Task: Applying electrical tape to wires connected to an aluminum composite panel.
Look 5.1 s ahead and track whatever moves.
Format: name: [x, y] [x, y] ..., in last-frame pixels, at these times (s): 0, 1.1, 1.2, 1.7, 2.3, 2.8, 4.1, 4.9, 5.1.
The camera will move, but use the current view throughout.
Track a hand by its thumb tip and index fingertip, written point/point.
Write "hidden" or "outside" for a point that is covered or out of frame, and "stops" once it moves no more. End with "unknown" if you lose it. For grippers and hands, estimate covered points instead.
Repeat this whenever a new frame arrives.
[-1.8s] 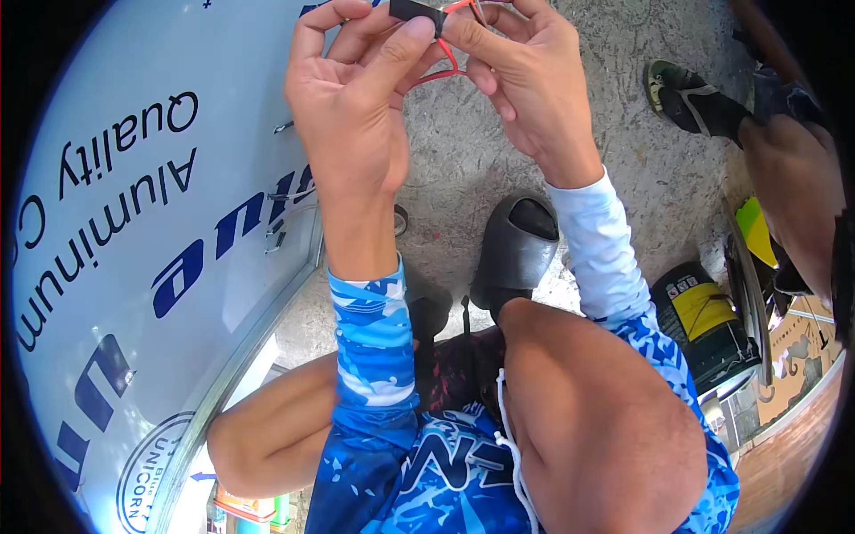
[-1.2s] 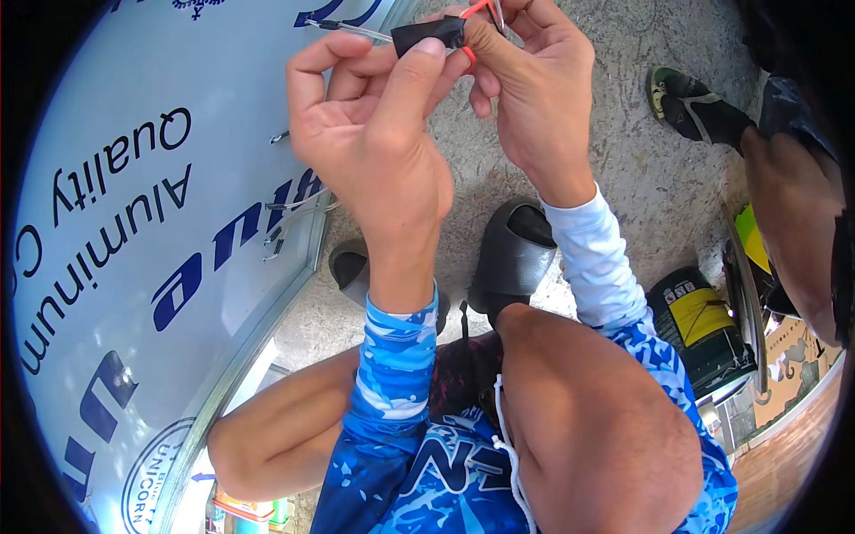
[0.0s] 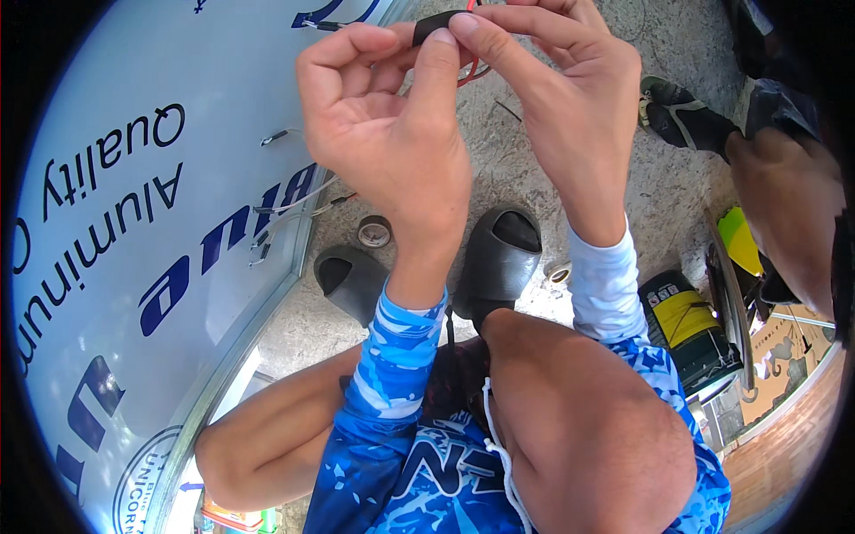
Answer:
red, black and white wires: [472, 56] [461, 44] [462, 43] [434, 46] [432, 18] [461, 24] [412, 81] [406, 39] [405, 42]
strip of black electrical tape: [437, 24] [448, 9] [446, 8] [415, 13] [395, 30] [431, 56] [384, 50] [369, 48] [367, 50]
left hand: [440, 35]/[376, 34] [442, 22]/[455, 26] [443, 20]/[456, 25] [393, 13]/[395, 10] [401, 68]/[383, 65] [451, 87]/[396, 60] [382, 60]/[366, 61] [356, 57]/[336, 65] [352, 59]/[335, 65]
right hand: [464, 27]/[478, 13] [478, 3]/[458, 10] [469, 5]/[454, 14] [449, 8]/[446, 16] [423, 48]/[410, 49] [454, 33]/[426, 48] [412, 48]/[396, 43] [404, 69]/[402, 55] [398, 77]/[388, 60]

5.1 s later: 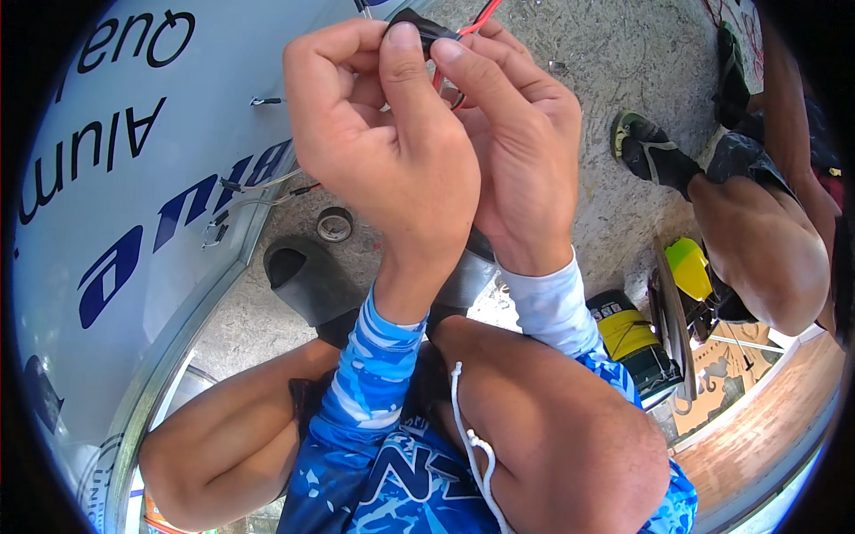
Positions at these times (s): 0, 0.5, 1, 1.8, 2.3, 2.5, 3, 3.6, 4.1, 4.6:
red, black and white wires: [466, 32] [436, 72] [436, 74] [461, 76] [467, 88] [465, 95] [458, 104] [479, 49] [491, 32] [448, 92]
strip of black electrical tape: [423, 27] [413, 31] [449, 40] [463, 31] [469, 47] [477, 56] [468, 51] hidden hidden [455, 54]
left hand: [403, 31]/[379, 31] [403, 33]/[386, 37] [417, 0]/outside outside outside/[456, 29] [477, 23]/[474, 34] [468, 21]/[457, 34] [455, 37]/[444, 45] [465, 28]/[457, 30] [437, 9]/[425, 10]
right hand: [453, 63]/[439, 44] [432, 49]/[428, 48] [466, 49]/[454, 41] [475, 64]/[468, 51] [479, 69]/[473, 64] [487, 67]/[479, 66] [471, 73]/[480, 67] [454, 83]/[446, 57] [465, 65]/[445, 68] [474, 69]/[450, 76]

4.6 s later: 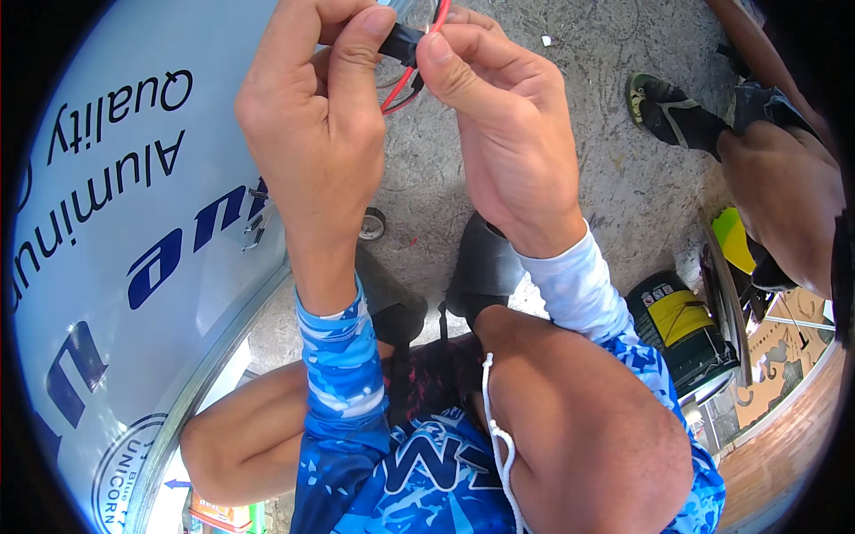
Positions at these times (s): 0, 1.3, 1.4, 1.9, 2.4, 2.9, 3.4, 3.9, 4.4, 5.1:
red, black and white wires: [405, 77] [423, 10] [425, 11] [409, 22] [406, 21] [381, 80] [385, 69] [390, 41] [404, 61] [401, 78]
strip of black electrical tape: [401, 44] [402, 23] [413, 34] [420, 47] [403, 34] [379, 32] [368, 32] outside [378, 17] [368, 34]
left hand: [372, 12]/[366, 16] [392, 38]/[387, 25] [390, 38]/[387, 29] [386, 39]/[396, 36] [405, 38]/[391, 56] [375, 37]/[363, 35] [341, 20]/[335, 24] outside [356, 0]/[352, 7] [339, 26]/[339, 32]
right hand: [418, 52]/[402, 63] [434, 56]/[431, 1] [436, 57]/outside [431, 61]/[413, 19] [410, 46]/[386, 21] [405, 24]/[365, 34] [388, 30]/[357, 47] outside/[364, 8] [416, 22]/[386, 20] [391, 40]/[384, 44]

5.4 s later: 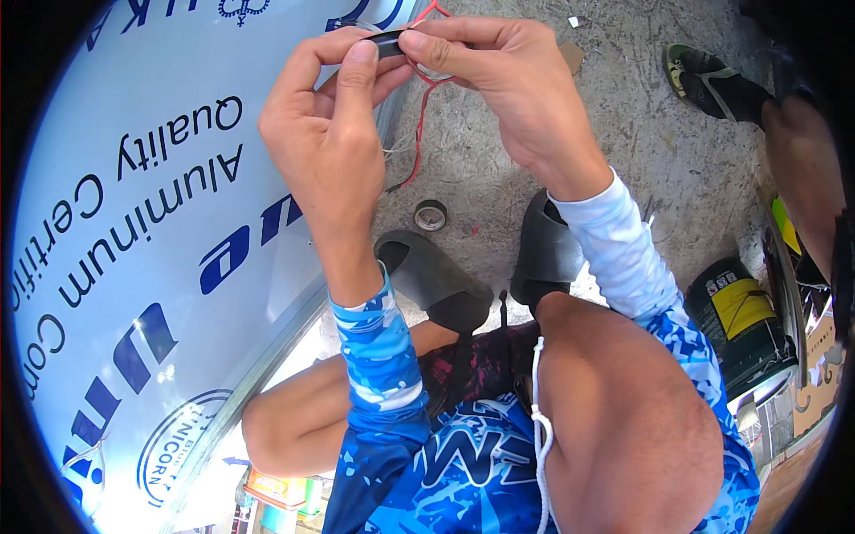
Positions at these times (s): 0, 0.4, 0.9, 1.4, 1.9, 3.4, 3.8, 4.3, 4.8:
red, black and white wires: [426, 79] [423, 82] [422, 72] [430, 69] [437, 78] [408, 74] [416, 69] [409, 76] [419, 68]
strip of black electrical tape: [387, 44] [384, 47] [392, 35] [416, 38] [436, 37] [426, 35] [442, 35] [425, 36] [421, 45]
left hand: [362, 41]/[373, 40] [357, 41]/[368, 44] [365, 29]/[378, 42] [396, 23]/[409, 36] [424, 35]/[429, 37] [398, 30]/[414, 22] [404, 20]/[437, 25] [375, 29]/[411, 31] [403, 38]/[422, 38]
right hand: [412, 42]/[405, 35] [407, 43]/[396, 49] [418, 35]/[401, 39] [426, 36]/[405, 11] [432, 48]/[426, 15] [458, 57]/[446, 35] [458, 35]/[439, 5] [432, 40]/[414, 4] [433, 63]/[415, 21]

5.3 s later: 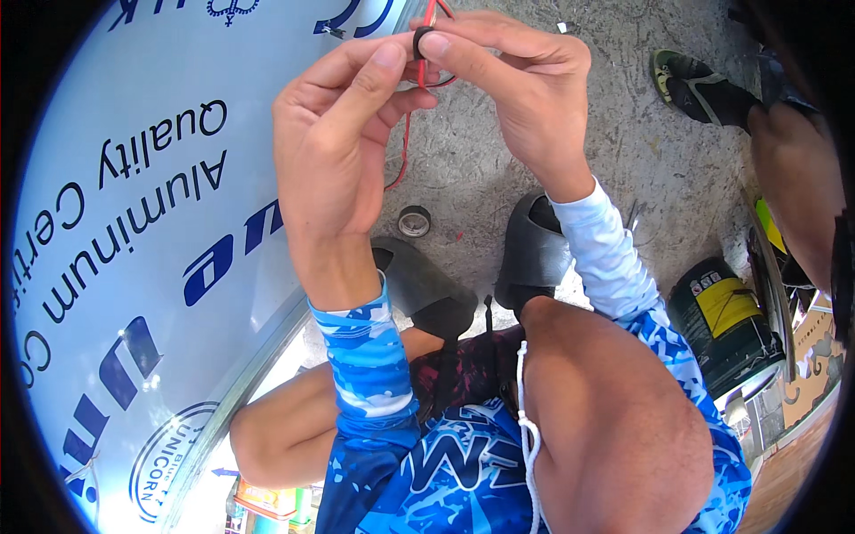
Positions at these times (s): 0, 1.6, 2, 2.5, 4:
red, black and white wires: [422, 72] [479, 6] [469, 9] [495, 3] [352, 105]
strip of black electrical tape: [421, 41] hidden [468, 25] [495, 19] hidden
left hand: [392, 50]/[416, 36] [455, 33]/[446, 30] [472, 30]/[456, 25] [499, 38]/[482, 30] [527, 149]/[500, 108]
right hand: [435, 52]/[422, 25] [474, 20]/[456, 26] [491, 22]/[477, 11] [515, 8]/[505, 17] [336, 29]/[337, 15]

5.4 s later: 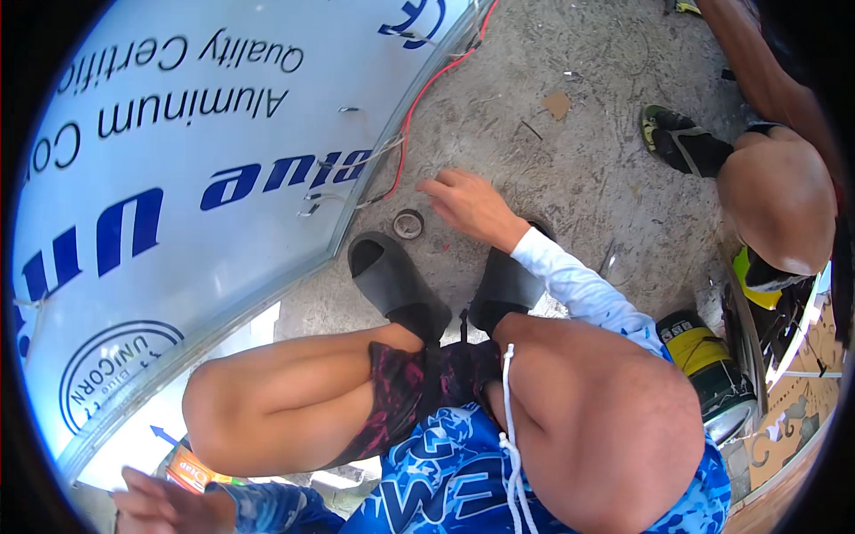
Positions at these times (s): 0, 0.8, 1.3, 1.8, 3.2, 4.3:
red, black and white wires: [448, 65] [448, 65] [448, 65] [448, 65] [332, 155] [357, 158]
roll of black electrical tape: [407, 224] [408, 222] [408, 221] hidden hidden [429, 158]
left hand: [154, 511]/[156, 498] [421, 241]/[417, 220] [410, 231]/[401, 227] [460, 176]/[450, 169] [375, 175]/[369, 167] [381, 168]/[386, 168]
right hand: [451, 200]/[446, 189] [513, 143]/[514, 134] [487, 172]/[483, 165] [481, 156]/[473, 148] [400, 156]/[376, 143] [422, 138]/[422, 103]

